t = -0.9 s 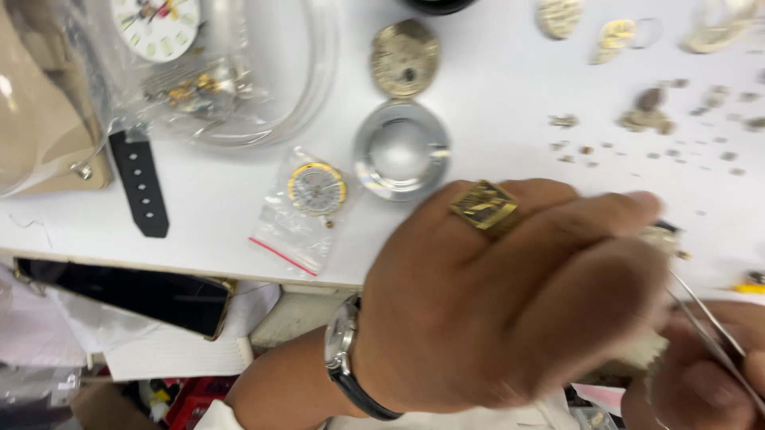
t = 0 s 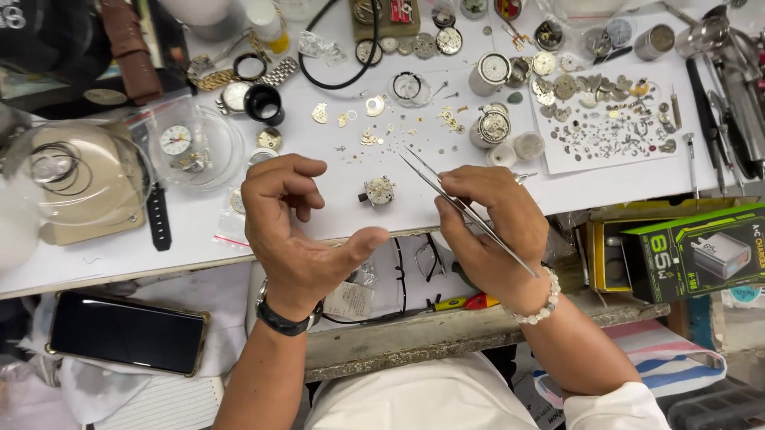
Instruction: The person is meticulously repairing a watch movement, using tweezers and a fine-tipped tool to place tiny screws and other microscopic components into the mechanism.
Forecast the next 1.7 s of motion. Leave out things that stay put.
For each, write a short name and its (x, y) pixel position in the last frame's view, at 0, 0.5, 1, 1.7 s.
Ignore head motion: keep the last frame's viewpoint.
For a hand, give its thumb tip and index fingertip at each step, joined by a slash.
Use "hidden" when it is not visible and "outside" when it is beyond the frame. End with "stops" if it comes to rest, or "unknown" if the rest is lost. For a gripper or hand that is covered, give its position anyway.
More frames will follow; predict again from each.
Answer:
metal tweezers: (470, 213) (441, 184) (443, 167) (450, 168)
left hand: (379, 238)/(310, 190) (272, 341)/(264, 222) (264, 334)/(267, 217) (265, 320)/(275, 207)
right hand: (443, 198)/(446, 187) (414, 172)/(410, 159) (422, 158)/(418, 145) (429, 158)/(424, 146)

